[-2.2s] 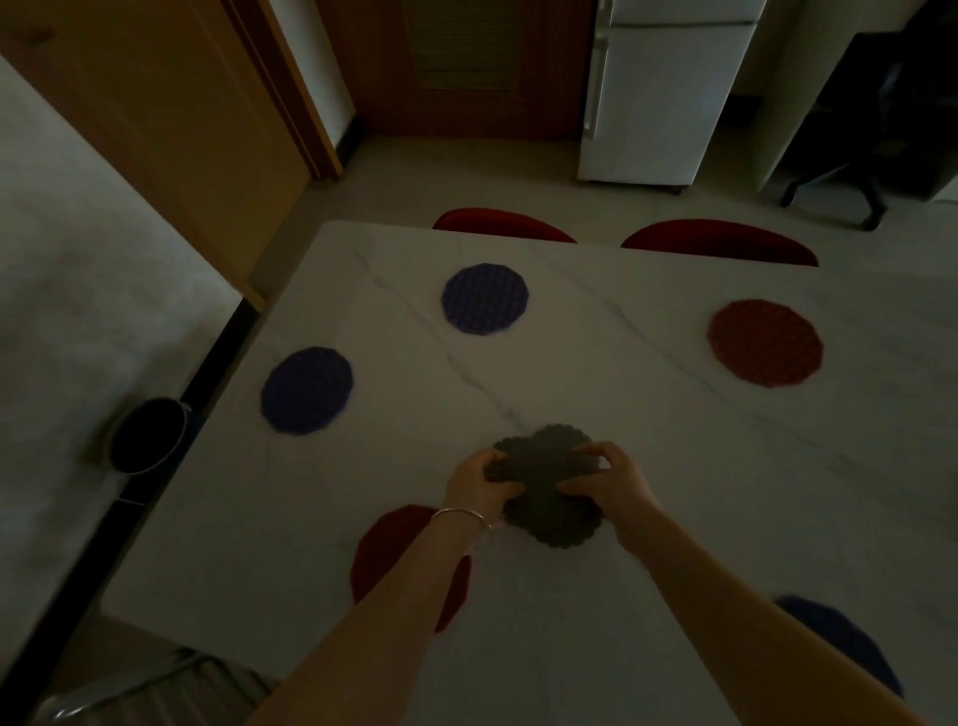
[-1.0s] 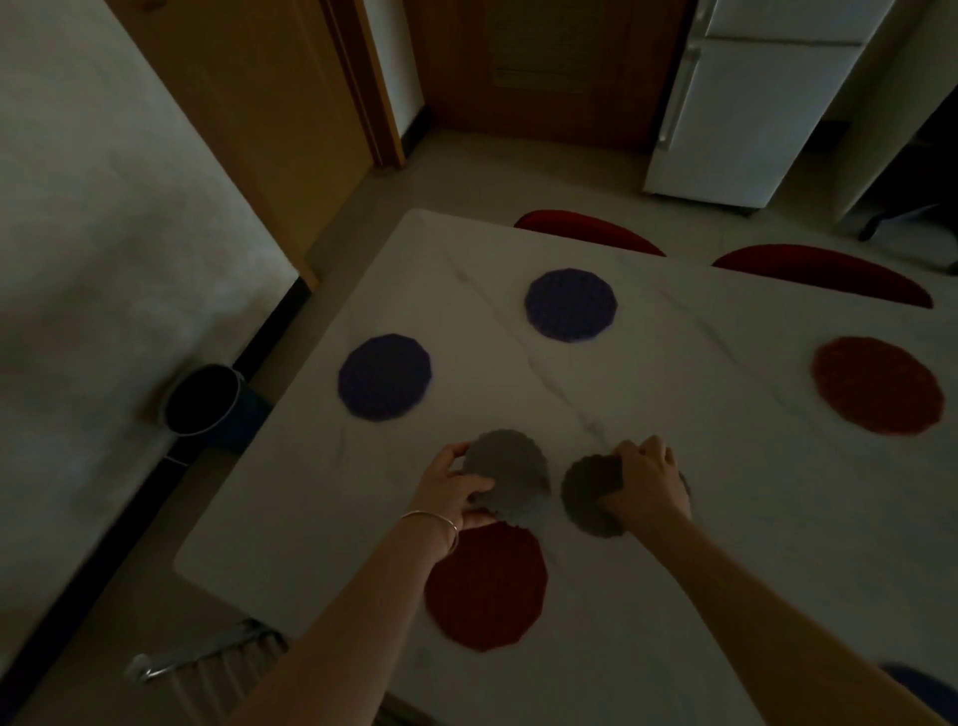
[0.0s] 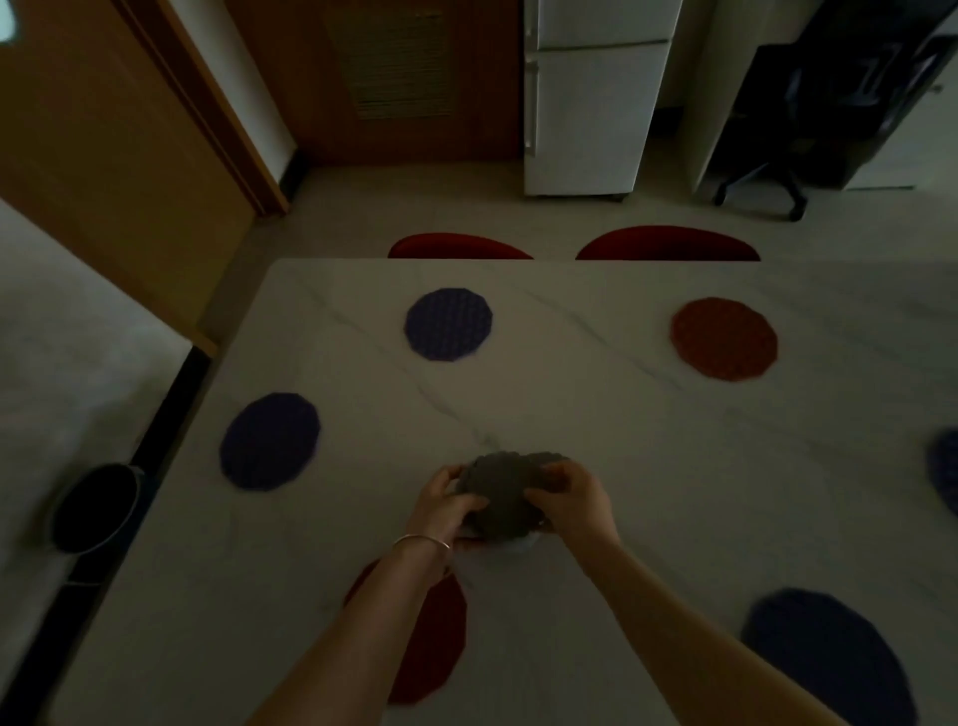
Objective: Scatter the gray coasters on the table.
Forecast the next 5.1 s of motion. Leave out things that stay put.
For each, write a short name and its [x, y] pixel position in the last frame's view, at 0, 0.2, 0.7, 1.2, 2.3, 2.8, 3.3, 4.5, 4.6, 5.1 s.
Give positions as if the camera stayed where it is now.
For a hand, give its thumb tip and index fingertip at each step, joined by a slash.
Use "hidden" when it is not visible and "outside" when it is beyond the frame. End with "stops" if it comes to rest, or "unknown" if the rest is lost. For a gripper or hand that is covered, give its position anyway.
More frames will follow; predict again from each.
gray scalloped coaster stack: [498, 500] [486, 496] [436, 500] [490, 481] [403, 543] [428, 582] [416, 644] [798, 633] [830, 626] outside
gray scalloped coaster: hidden hidden hidden hidden [532, 509] [561, 629] [557, 666] hidden hidden [557, 666]
gray scalloped coaster: hidden [551, 490] [544, 496] [530, 487] hidden hidden hidden [912, 689] outside outside
left hand: [488, 501]/[480, 475] [472, 497]/[464, 470] [422, 502]/[410, 476] [486, 479]/[481, 457] [378, 541]/[368, 521] [403, 584]/[400, 557] [390, 650]/[384, 618] [783, 634]/[785, 598] [800, 617]/[803, 586] [942, 612]/[913, 575]
right hand: [526, 492]/[534, 478] [556, 484]/[564, 451] [551, 485]/[566, 463] [539, 473]/[557, 468] [545, 499]/[565, 483] [583, 629]/[602, 617] [586, 675]/[603, 651] outside outside outside

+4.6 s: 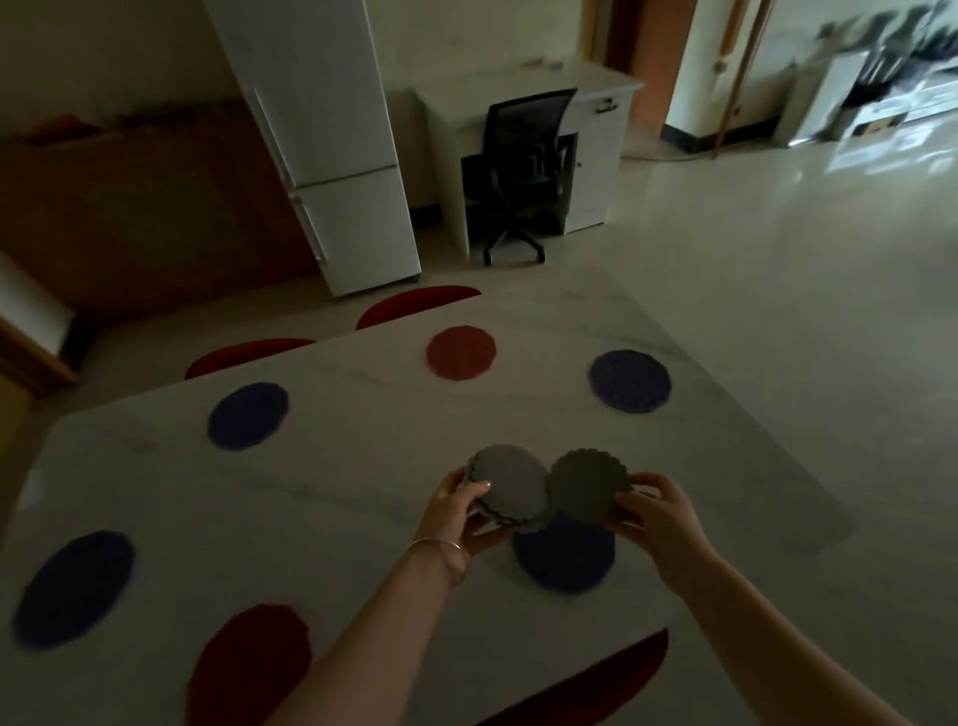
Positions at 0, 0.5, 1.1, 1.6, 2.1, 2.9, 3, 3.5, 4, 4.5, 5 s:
gray scalloped coaster stack: [507, 485] [584, 447] [589, 479] [618, 456] [740, 336] [699, 270] [674, 267] [570, 298] [619, 338] [643, 336] [580, 291]
gray scalloped coaster: [590, 486] [661, 468] [662, 497] stops
gray scalloped coaster: hidden hidden hidden hidden hidden [701, 265] [676, 263] [582, 263] [579, 310] [577, 319] [578, 320]
left hand: [491, 488]/[488, 469] [571, 452]/[559, 441] [576, 490]/[567, 477] [606, 464]/[595, 454] [721, 334]/[710, 328] [695, 281]/[677, 272] [673, 281]/[653, 274] [576, 306]/[558, 306] [634, 340]/[624, 352] [663, 338]/[656, 348] [597, 291]/[579, 308]
right hand: [617, 497]/[623, 485] [684, 466]/[676, 450] [683, 492]/[675, 476] [722, 454]/[707, 450] [776, 332]/[767, 332] [713, 259]/[703, 253] [686, 258]/[681, 251] [590, 256]/[587, 251] [575, 301]/[573, 293] [574, 304]/[565, 304] [563, 260]/[564, 269]

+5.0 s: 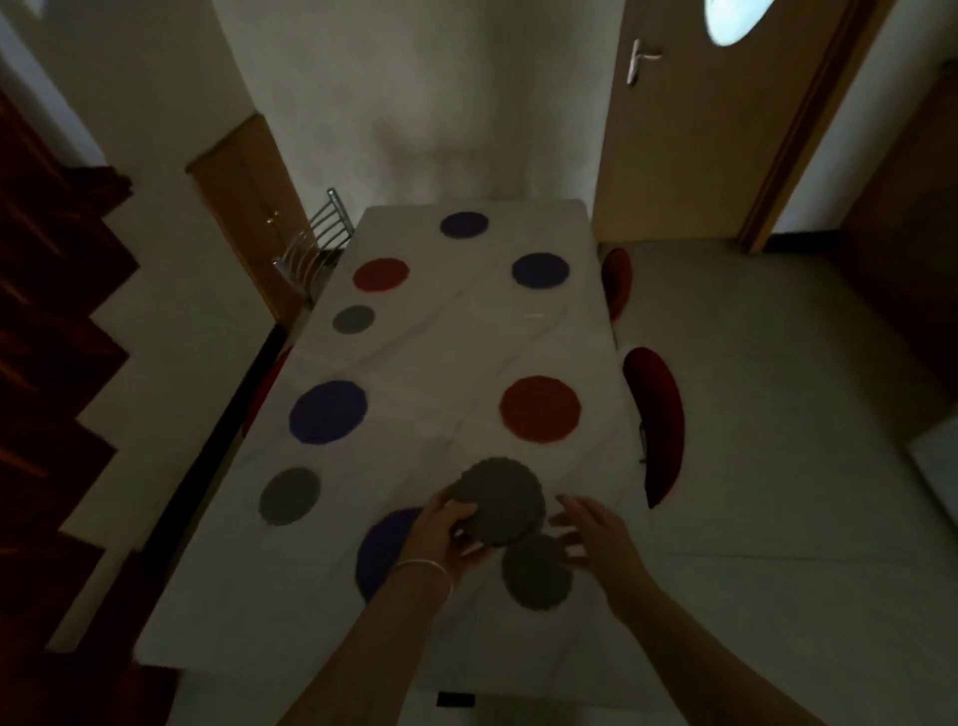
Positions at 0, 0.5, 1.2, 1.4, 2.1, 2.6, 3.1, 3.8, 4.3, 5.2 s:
gray scalloped coaster stack: [498, 501] [680, 407] [690, 341] [658, 311] [524, 349] [577, 379] [574, 329] [539, 214] [553, 195] [562, 233]
gray scalloped coaster: hidden hidden hidden [663, 304] [544, 315] [542, 338] stops
gray scalloped coaster: hidden hidden hidden hidden hidden hidden hidden [537, 212] [541, 186] [543, 234]
left hand: [477, 513]/[472, 486] [640, 392]/[659, 400] [669, 351]/[661, 343] [643, 329]/[636, 320] [534, 365]/[527, 362] [594, 388]/[584, 388] [587, 336]/[578, 338] [541, 221]/[536, 217] [556, 202]/[548, 194] [573, 240]/[563, 237]
right hand: [563, 501]/[553, 503] [719, 418]/[709, 409] [714, 334]/[710, 327] [681, 296]/[685, 286] [544, 302]/[544, 298] [545, 319]/[529, 319] [558, 313]/[542, 321] [538, 212]/[540, 207] [544, 182]/[545, 179] [544, 227]/[536, 223]

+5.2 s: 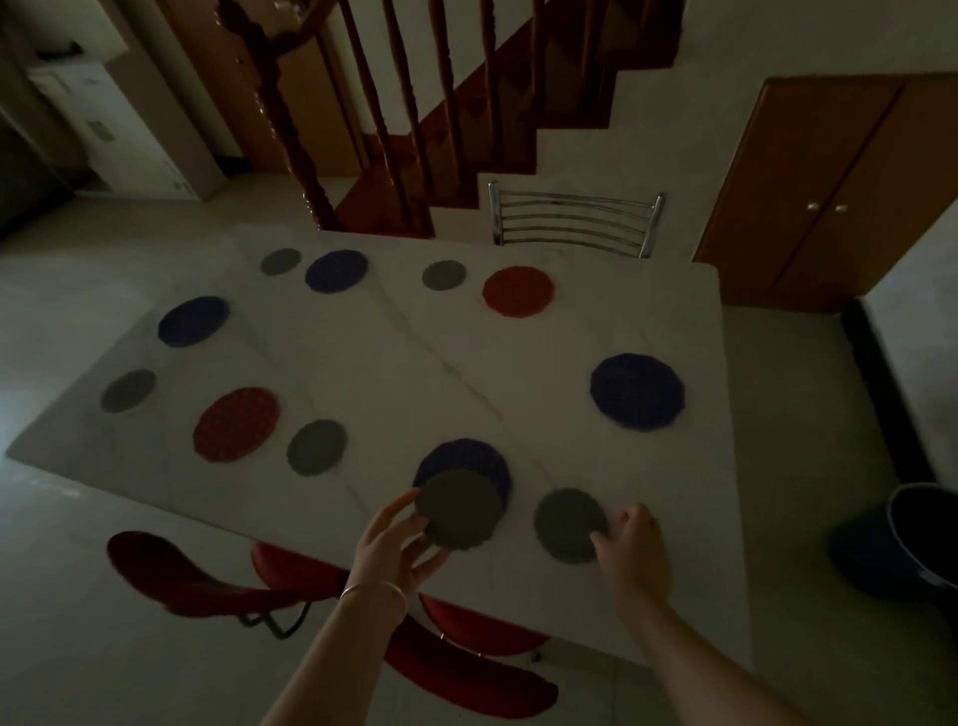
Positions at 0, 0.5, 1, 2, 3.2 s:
gray scalloped coaster stack: [458, 509] [531, 478] [696, 386] [644, 290] [645, 305]
left hand: [426, 523]/[423, 496] [500, 489]/[503, 468] [675, 398]/[666, 376] [637, 304]/[633, 292] [664, 314]/[626, 321]
right hand: [595, 534]/[616, 523] [607, 534]/[611, 509] [727, 379]/[725, 378] [658, 278]/[646, 272] [662, 294]/[639, 294]

